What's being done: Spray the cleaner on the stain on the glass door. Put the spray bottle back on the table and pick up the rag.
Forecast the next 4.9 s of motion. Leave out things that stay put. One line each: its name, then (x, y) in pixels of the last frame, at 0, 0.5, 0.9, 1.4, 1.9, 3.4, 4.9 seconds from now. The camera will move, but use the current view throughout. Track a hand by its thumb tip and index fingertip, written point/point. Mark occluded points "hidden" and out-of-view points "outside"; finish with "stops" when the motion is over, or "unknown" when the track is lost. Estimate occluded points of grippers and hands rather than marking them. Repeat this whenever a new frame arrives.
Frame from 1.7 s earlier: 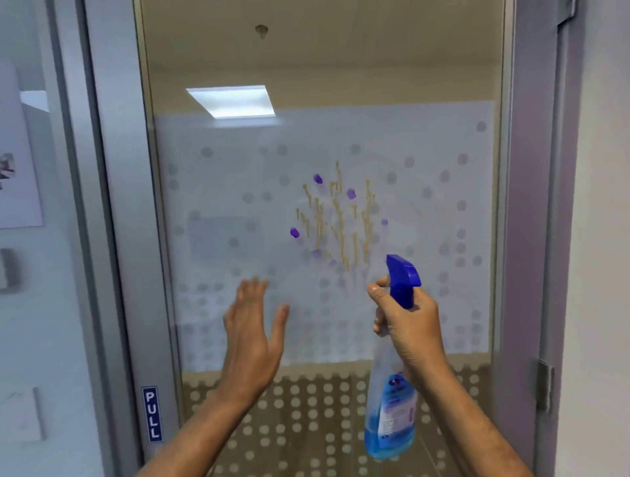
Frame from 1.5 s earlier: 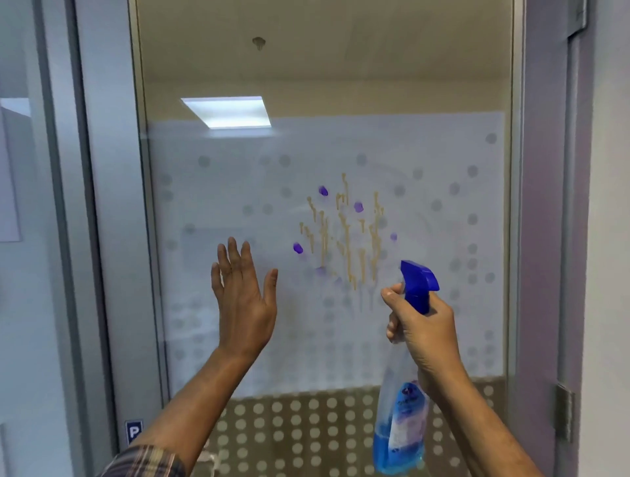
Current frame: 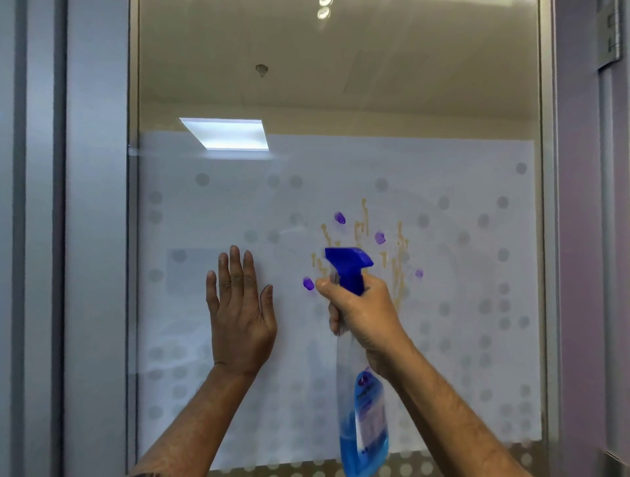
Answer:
clear spray bottle with blue nozzle: (358, 366) (400, 435) (461, 426) (472, 421) outside hidden hidden
left hand: (261, 286)/(239, 253) (262, 285)/(239, 254) (261, 284)/(237, 253) (263, 286)/(240, 254) outside/(353, 440) unknown
right hand: (319, 280)/(324, 286) (362, 346)/(365, 348) (443, 330)/(448, 335) (457, 323)/(460, 318) (429, 399)/(416, 379) unknown

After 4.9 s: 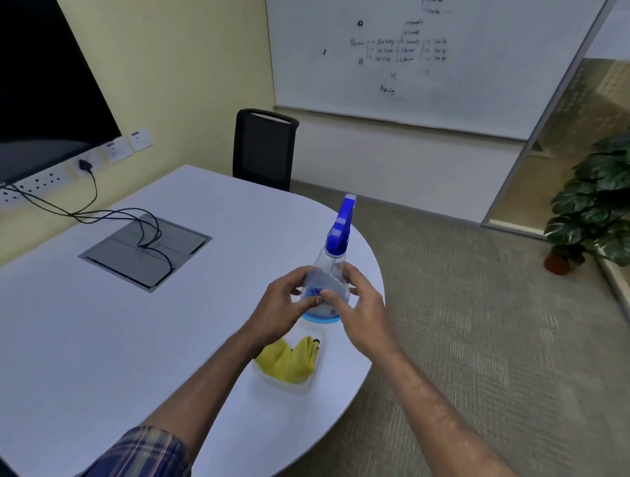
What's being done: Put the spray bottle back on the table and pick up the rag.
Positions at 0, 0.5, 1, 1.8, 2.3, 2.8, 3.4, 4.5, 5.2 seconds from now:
clear spray bottle with blue nozzle: (330, 268) (314, 255) (315, 273) (314, 282) stops
yellow rag with black trim: (288, 360) (288, 360) (288, 360) (288, 360) (288, 360) (288, 360) (286, 353) (296, 323) outside
left hand: (323, 294)/(319, 268) (304, 266)/(303, 251) (304, 282)/(303, 269) (302, 293)/(298, 276) (274, 324)/(279, 311) (272, 338)/(273, 322) (272, 338)/(271, 322) (260, 285)/(271, 289) (534, 386)/(517, 389)
right hand: (324, 289)/(335, 263) (307, 262)/(316, 248) (307, 280)/(317, 267) (311, 289)/(323, 279) (294, 350)/(298, 332) (304, 352)/(306, 341) (302, 345)/(292, 335) (318, 308)/(320, 296) outside

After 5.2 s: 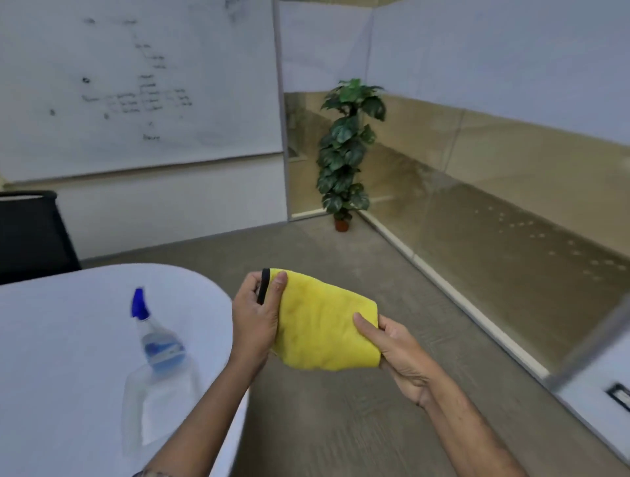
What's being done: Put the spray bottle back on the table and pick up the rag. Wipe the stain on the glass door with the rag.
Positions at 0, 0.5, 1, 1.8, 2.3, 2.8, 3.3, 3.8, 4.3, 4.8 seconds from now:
yellow rag with black trim: (322, 323) outside outside hidden hidden hidden hidden hidden hidden hidden
left hand: (280, 272)/(281, 281) (586, 242)/(577, 256) outside outside outside unknown
right hand: (353, 318)/(346, 316) outside outside unknown

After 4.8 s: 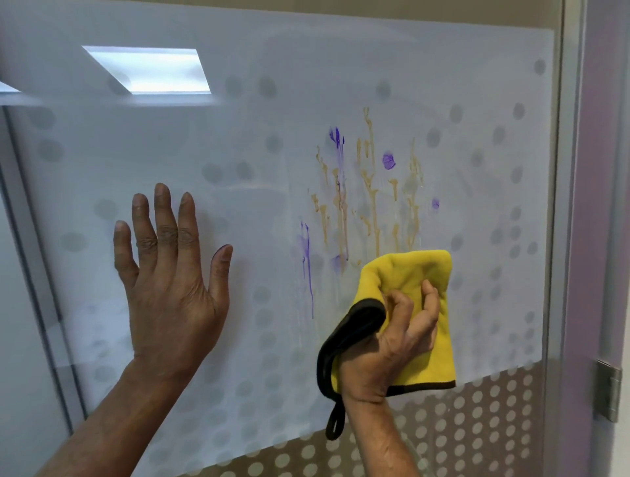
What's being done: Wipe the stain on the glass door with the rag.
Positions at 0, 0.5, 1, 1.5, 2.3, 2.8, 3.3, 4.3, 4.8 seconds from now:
yellow rag with black trim: (392, 327) (422, 225) (351, 168) (325, 280) (337, 279) (335, 280) (342, 284) (412, 137) (327, 275)
left hand: (216, 244)/(174, 196) (217, 245)/(174, 195) (211, 245)/(175, 197) (200, 244)/(173, 198) (204, 245)/(172, 199) (203, 245)/(171, 199) (207, 244)/(175, 199) stops
right hand: (377, 305)/(386, 297) (413, 189)/(405, 195) (317, 141)/(312, 145) (288, 286)/(285, 286) (297, 271)/(324, 229) (254, 315)/(297, 259) (266, 320)/(293, 268) (338, 134)/(362, 98) (254, 315)/(271, 259)

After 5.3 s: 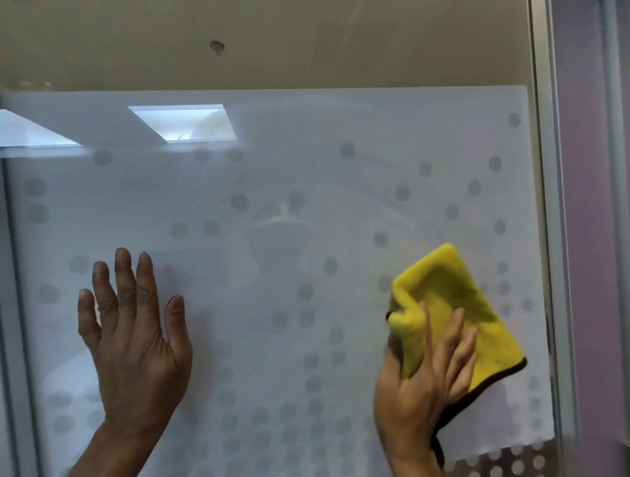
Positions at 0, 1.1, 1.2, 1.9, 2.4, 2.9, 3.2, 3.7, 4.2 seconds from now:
yellow rag with black trim: (453, 329) (268, 320) (267, 354) (474, 308) (335, 145) (257, 304) (278, 402) (364, 456) outside
left hand: (165, 299)/(131, 260) (150, 301)/(127, 263) (152, 300)/(129, 262) (157, 297)/(128, 259) (160, 299)/(130, 259) (155, 301)/(131, 261) (171, 297)/(133, 261) (327, 457)/(291, 390) (340, 476)/(337, 467)
right hand: (391, 332)/(422, 304) (209, 377)/(214, 320) (212, 413)/(215, 351) (416, 306)/(451, 282) (254, 151)/(272, 117) (207, 357)/(206, 302) (245, 465)/(232, 408) outside/(317, 456) outside

